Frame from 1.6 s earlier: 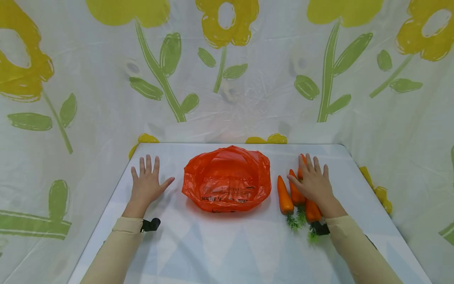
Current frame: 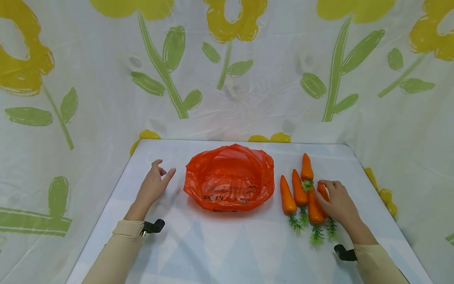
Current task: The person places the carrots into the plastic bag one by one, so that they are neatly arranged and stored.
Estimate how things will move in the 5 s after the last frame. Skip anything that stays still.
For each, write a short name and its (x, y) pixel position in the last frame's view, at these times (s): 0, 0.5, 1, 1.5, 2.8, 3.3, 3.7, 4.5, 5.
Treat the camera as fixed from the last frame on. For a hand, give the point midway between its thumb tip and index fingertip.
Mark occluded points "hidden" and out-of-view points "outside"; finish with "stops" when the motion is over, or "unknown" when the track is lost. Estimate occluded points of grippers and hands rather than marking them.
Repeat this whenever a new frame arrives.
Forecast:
left hand: (166, 167) (172, 166) (182, 169) (185, 171) (192, 178) (194, 180) stops
right hand: (317, 189) (321, 195) (321, 199) (321, 201) (321, 202) (322, 201) (323, 201) (321, 198) (321, 196)

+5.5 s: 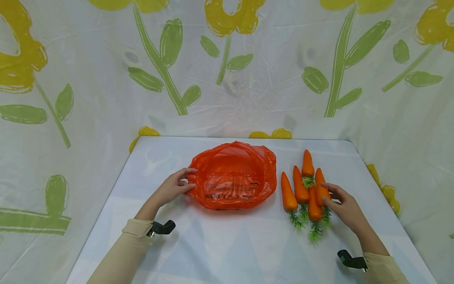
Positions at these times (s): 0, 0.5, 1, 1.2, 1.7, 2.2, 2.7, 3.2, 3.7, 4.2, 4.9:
orange carrot with green leaves: (321, 189) (317, 187) (312, 186) (310, 185) (305, 184) (302, 181) (299, 178) (295, 176) (290, 172) (285, 168) (277, 168)
right hand: (321, 191) (317, 190) (311, 190) (308, 189) (305, 188) (302, 186) (298, 183) (294, 179) (289, 176) (285, 173) (278, 173)

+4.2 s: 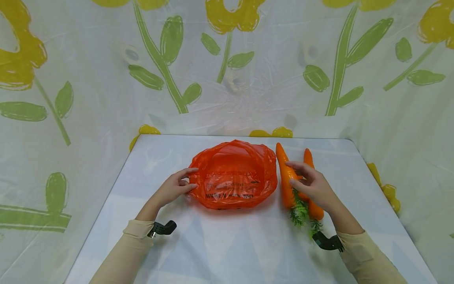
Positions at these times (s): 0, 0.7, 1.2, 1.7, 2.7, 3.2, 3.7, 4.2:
orange carrot with green leaves: (286, 167) (278, 167) (270, 168) (262, 171) (248, 175) (243, 175) (237, 174) (235, 172)
right hand: (286, 172) (279, 172) (271, 174) (263, 175) (247, 178) (241, 176) (235, 174) (232, 172)

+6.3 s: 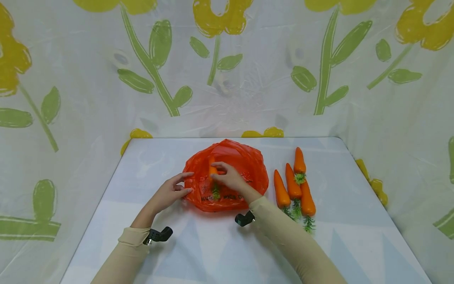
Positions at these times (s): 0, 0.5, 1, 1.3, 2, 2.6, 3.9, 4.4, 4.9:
orange carrot with green leaves: (213, 170) (208, 175) (207, 179) (206, 180) (205, 179) (207, 179) (211, 177) stops
right hand: (209, 170) (203, 176) (201, 179) (200, 180) (201, 178) (203, 178) (209, 177) stops

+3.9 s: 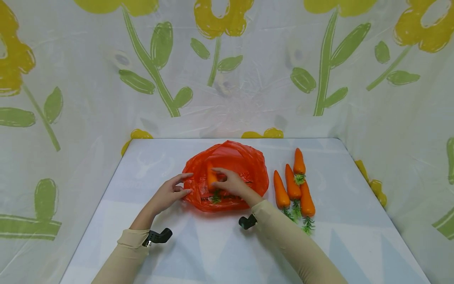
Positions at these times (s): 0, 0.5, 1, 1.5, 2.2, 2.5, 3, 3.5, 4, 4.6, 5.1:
right hand: (209, 177) (211, 175) (211, 174) (213, 174) (221, 174) (223, 175) (227, 174) (231, 176) (235, 175) (241, 177) (249, 178)

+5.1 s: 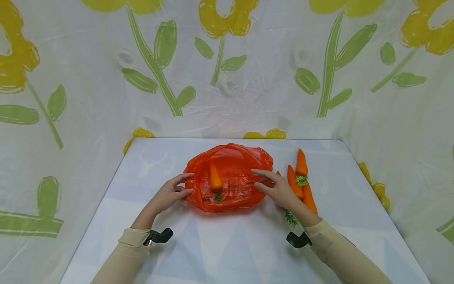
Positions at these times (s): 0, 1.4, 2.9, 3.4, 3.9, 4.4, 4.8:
right hand: (252, 179) (276, 182) (303, 190) (309, 194) (307, 202) (305, 204) (309, 204)

